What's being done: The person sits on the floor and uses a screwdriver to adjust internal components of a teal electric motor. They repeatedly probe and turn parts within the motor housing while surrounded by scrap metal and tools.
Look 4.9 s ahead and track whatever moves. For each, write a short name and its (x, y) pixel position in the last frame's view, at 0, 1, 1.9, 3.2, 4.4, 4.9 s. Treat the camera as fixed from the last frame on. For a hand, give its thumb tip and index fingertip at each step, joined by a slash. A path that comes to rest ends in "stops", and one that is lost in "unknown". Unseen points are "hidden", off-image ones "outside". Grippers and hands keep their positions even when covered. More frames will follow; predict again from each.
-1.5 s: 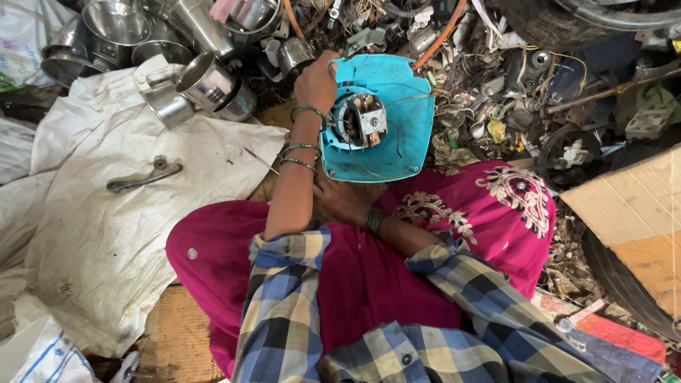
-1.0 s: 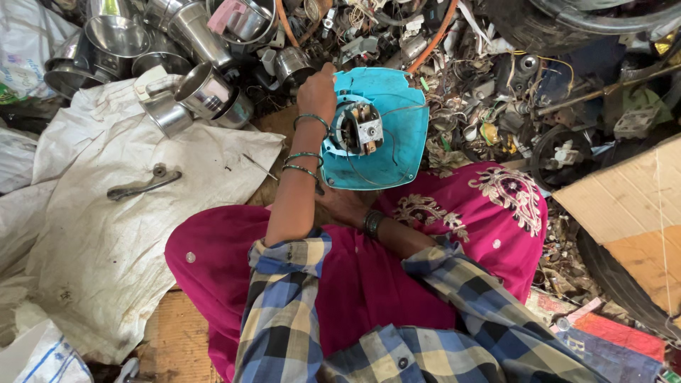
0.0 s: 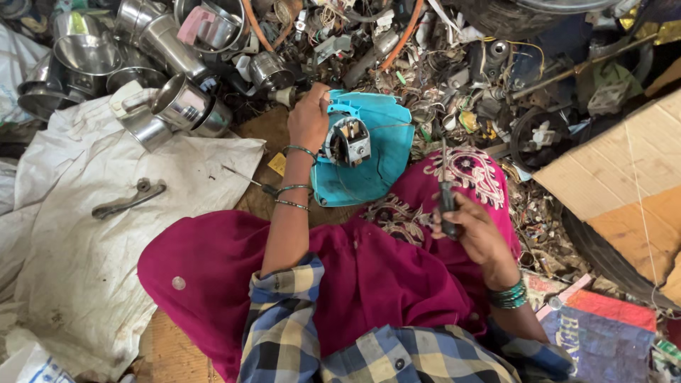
teal plastic housing with electric motor: (360, 147) (357, 137) (349, 140) stops
black-handled screwdriver: (446, 189) (412, 168) (374, 136) (381, 148) (383, 118) (372, 111)
left hand: (326, 96)/(326, 90) (328, 88)/(324, 79) (344, 90)/(336, 84) (346, 92)/(339, 83) (351, 88)/(345, 85) (350, 88)/(347, 84)
right hand: (446, 213)/(436, 197) (417, 183)/(419, 165) (376, 143)/(377, 127) (393, 142)/(383, 149) (384, 125)/(384, 117) (392, 128)/(384, 114)

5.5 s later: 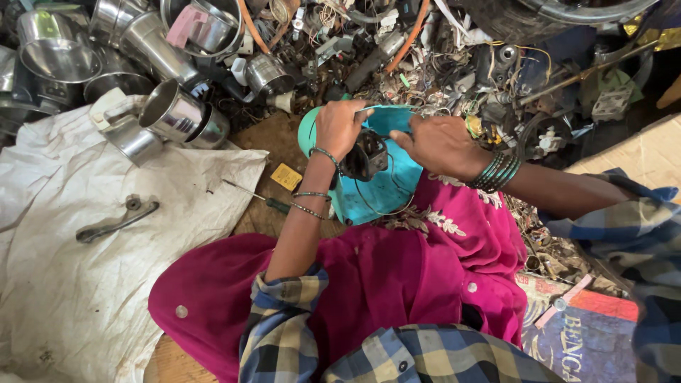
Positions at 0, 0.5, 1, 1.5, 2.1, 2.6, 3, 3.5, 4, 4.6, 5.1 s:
black-handled screwdriver: (390, 136) (400, 139) (395, 147) (394, 154) (392, 147) (405, 154) (398, 151) (394, 144) (404, 156) (398, 178) (395, 175)
right hand: (397, 138)/(420, 135) (402, 155)/(417, 145) (412, 150)/(417, 138) (398, 166)/(400, 162) (415, 157)/(401, 136) (410, 156)/(401, 145) (401, 150)/(402, 161) (412, 155)/(410, 144) (403, 169)/(392, 143) (400, 189)/(402, 171) (397, 186)/(399, 168)

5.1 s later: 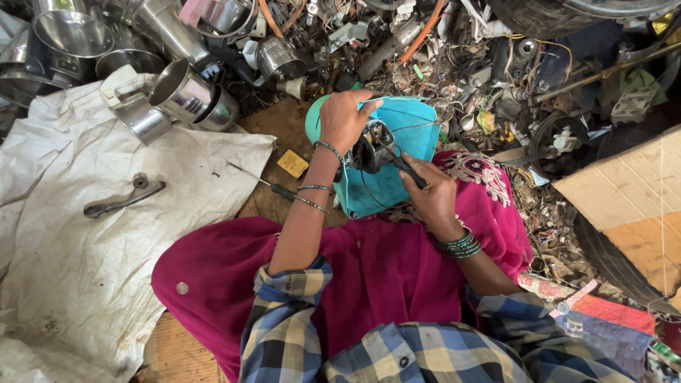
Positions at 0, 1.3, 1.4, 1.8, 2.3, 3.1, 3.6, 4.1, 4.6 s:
black-handled screwdriver: (400, 163) (401, 162) (400, 161) (400, 154) (401, 145) (391, 144) (398, 157) (399, 145) (393, 141)
right hand: (402, 174)/(405, 156) (402, 172)/(404, 155) (400, 171)/(404, 153) (403, 153)/(404, 164) (400, 149)/(406, 154) (408, 158)/(397, 137) (400, 154)/(397, 159) (399, 154)/(392, 152) (412, 156)/(396, 134)

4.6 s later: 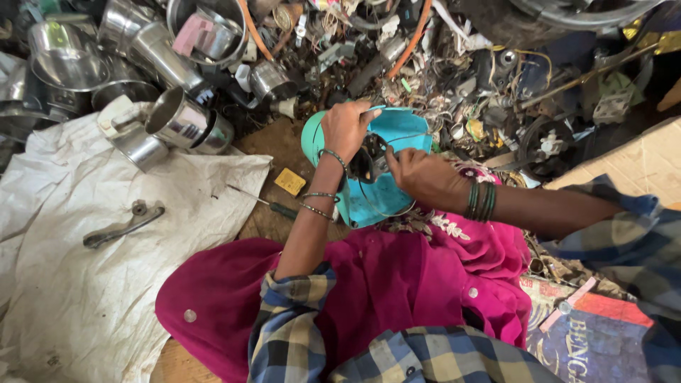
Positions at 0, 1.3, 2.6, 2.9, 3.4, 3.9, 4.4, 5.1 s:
black-handled screwdriver: (390, 153) (394, 152) (399, 168) (399, 168) (399, 167) (399, 166) (399, 166) (406, 164)
right hand: (410, 166)/(393, 146) (394, 163)/(387, 153) (401, 180)/(402, 164) (402, 179)/(399, 164) (403, 177)/(396, 165) (403, 176)/(395, 164) (404, 176)/(395, 165) (417, 165)/(405, 167)

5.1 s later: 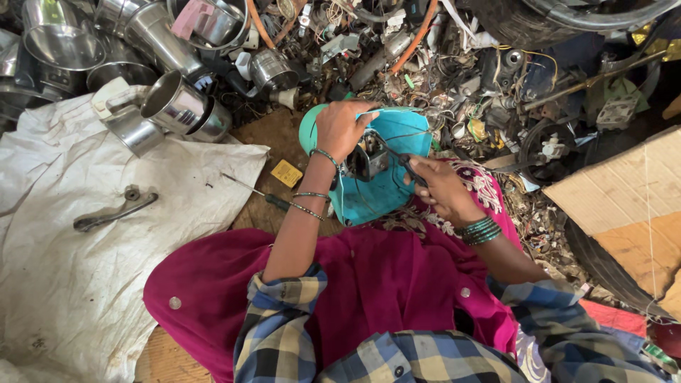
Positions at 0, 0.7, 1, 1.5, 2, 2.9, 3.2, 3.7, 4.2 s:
right hand: (414, 162)/(402, 164) (413, 165)/(403, 167) (413, 166)/(403, 167) (412, 164)/(402, 166) (412, 165)/(402, 168) (410, 166)/(400, 160) (405, 163)/(400, 153) (403, 167)/(403, 146) (421, 170)/(403, 147)

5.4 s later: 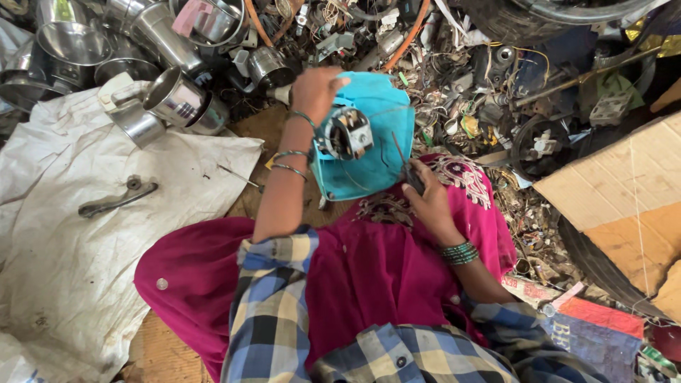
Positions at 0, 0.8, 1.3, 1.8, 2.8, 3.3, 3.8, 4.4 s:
black-handled screwdriver: (406, 165) (387, 163) (386, 163) (385, 162) (381, 148) (372, 149) (378, 149) (388, 145)
left hand: (351, 78)/(343, 71) (335, 69)/(325, 59) (336, 70)/(327, 59) (340, 72)/(331, 62) (342, 67)/(334, 57) stops
right hand: (404, 186)/(412, 161) (393, 176)/(395, 158) (390, 176)/(393, 159) (385, 171)/(389, 158) (396, 151)/(394, 144) (388, 155)/(395, 149) (381, 148)/(388, 150) (392, 150)/(399, 153)

